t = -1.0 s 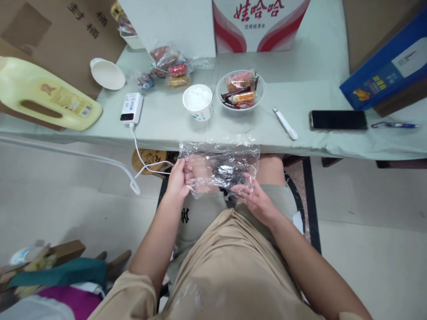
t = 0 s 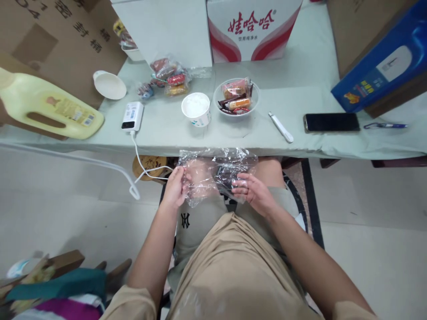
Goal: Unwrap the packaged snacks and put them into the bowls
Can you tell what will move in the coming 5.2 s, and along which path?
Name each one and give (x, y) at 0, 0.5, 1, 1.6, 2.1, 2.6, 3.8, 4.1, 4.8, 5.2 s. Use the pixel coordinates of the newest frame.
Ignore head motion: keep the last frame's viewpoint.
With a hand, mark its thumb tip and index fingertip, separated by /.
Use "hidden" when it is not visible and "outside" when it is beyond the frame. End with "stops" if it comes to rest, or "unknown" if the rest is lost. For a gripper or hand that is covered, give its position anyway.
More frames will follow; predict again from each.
clear plastic wrap sheet: (216, 173) (221, 177) (227, 186) (231, 188) (234, 191) (242, 194) (242, 173) (244, 178) (237, 182) (237, 185)
left hand: (187, 164)/(185, 171) (190, 165)/(189, 171) (198, 186)/(196, 175) (200, 187)/(201, 179) (201, 169)/(198, 172) (228, 162)/(225, 165) (230, 184)/(225, 168) (230, 186)/(229, 168) (222, 163)/(223, 157) (233, 182)/(232, 170)
right hand: (246, 181)/(240, 178) (260, 180)/(260, 187) (268, 182)/(278, 187) (268, 194)/(274, 179) (283, 199)/(283, 201) (282, 215)/(280, 202) (252, 180)/(253, 169) (250, 190)/(259, 165) (249, 181)/(253, 186) (245, 183)/(247, 183)

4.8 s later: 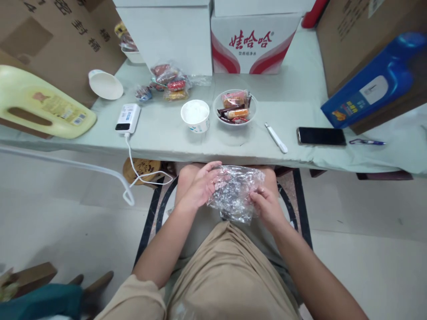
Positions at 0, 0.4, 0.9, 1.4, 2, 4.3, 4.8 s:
clear plastic wrap sheet: (235, 191) (235, 194) (235, 197) (236, 191) (243, 194) hidden hidden
bundle of blue and red snack packets: (165, 75) (165, 75) (165, 75) (165, 75) (165, 75) (170, 65) (180, 47)
clear plastic wrap sheet: hidden hidden hidden hidden hidden (181, 72) (199, 56)
left hand: (221, 172)/(222, 166) (232, 191)/(230, 179) (210, 191)/(222, 190) (223, 193)/(223, 171) (247, 201)/(248, 193) (174, 60)/(170, 62) (168, 48)/(186, 51)
right hand: (247, 191)/(250, 196) (243, 192)/(244, 193) (253, 195)/(249, 196) (246, 193)/(251, 182) (250, 198)/(243, 199) unknown

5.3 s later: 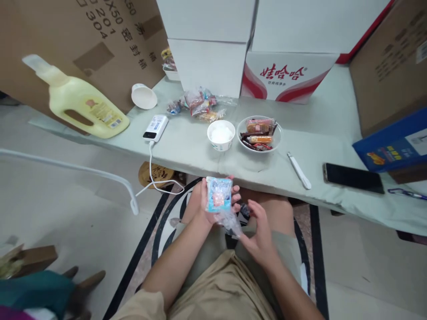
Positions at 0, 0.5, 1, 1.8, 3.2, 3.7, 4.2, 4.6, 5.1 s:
bundle of blue and red snack packets: (219, 195) (232, 197) (247, 196) (234, 190) (246, 195) (243, 196) (249, 204) (254, 205) (257, 207)
clear plastic wrap sheet: (227, 216) (239, 199) (250, 203) (237, 195) (237, 189) (241, 189) (248, 201) (259, 194) (246, 199)
left hand: (204, 177)/(232, 179) (232, 181)/(242, 186) (244, 199)/(241, 187) (237, 202)/(227, 179) (222, 178)/(237, 186) (239, 187)/(234, 183) (243, 189)/(243, 185) (254, 210)/(241, 188) (240, 185)/(237, 191)
right hand: (239, 227)/(242, 210) (242, 203)/(241, 187) (250, 204)/(257, 202) (293, 183)/(291, 176) (251, 203)/(252, 195) (253, 212)/(251, 213) (259, 204)/(255, 197) (249, 203)/(253, 197) (263, 204)/(258, 198)

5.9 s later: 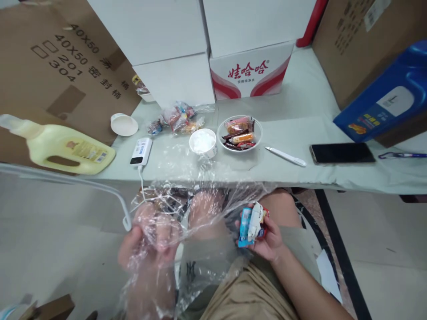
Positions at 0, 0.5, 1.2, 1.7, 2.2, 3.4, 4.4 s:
bundle of blue and red snack packets: (252, 225) (296, 181) (238, 132) stops
clear plastic wrap sheet: (190, 227) (218, 211) (215, 206) (210, 208) (214, 213) (243, 205) (249, 238)
left hand: (146, 230)/(147, 239) (193, 195)/(190, 199) (201, 196)/(198, 204) (198, 197)/(196, 205) unknown
right hand: (263, 215)/(248, 209) (286, 181)/(290, 165) (245, 141)/(234, 125) (244, 147)/(238, 135) (235, 206)/(236, 199) (291, 218)/(309, 190) (288, 231)/(287, 231)

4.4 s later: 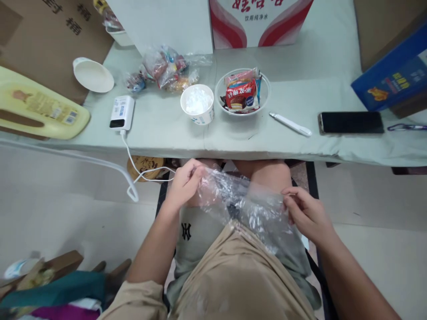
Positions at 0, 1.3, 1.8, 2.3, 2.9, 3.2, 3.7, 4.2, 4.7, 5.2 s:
clear plastic wrap sheet: (244, 204) (242, 181) (244, 176) (255, 225) (243, 189) (241, 189) (239, 198) (251, 174) (219, 164) hidden
left hand: (206, 168)/(202, 177) (236, 178)/(232, 166) (240, 190)/(240, 183) (229, 201)/(232, 202) (232, 187)/(227, 163) (231, 188)/(230, 180) (222, 186)/(225, 183) (222, 179)/(217, 171) (217, 160)/(215, 159) (203, 99)/(197, 96)
right hand: (283, 198)/(280, 198) (245, 190)/(254, 195) (250, 187)/(249, 179) (274, 219)/(265, 222) (252, 191)/(259, 170) (251, 189)/(249, 190) (261, 189)/(256, 193) (256, 179)/(260, 178) (264, 197)/(249, 189) (264, 195)/(259, 197)

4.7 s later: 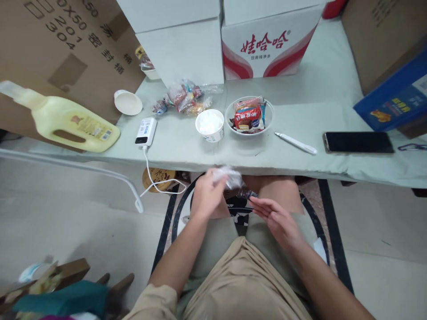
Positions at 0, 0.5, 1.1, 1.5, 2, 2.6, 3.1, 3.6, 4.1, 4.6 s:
white paper cup holding crumpled plastic: (210, 125) (210, 125) (210, 125) (210, 126) (295, 72) (319, 33) stops
left hand: (226, 174)/(224, 173) (216, 121)/(210, 118) (224, 132)/(214, 129) (216, 132)/(213, 123) (294, 86)/(298, 83) (298, 159)/(304, 158) (253, 167)/(259, 171) (203, 139)/(208, 129) (207, 118)/(208, 107) (125, 94)/(124, 94)
right hand: (271, 211)/(257, 203) (272, 210)/(267, 212) (266, 210)/(262, 214) (267, 211)/(263, 214) (302, 206)/(294, 212) (336, 158)/(326, 158) (303, 110)/(312, 103) (266, 154)/(262, 146) (262, 151)/(260, 147) (260, 153)/(259, 149)

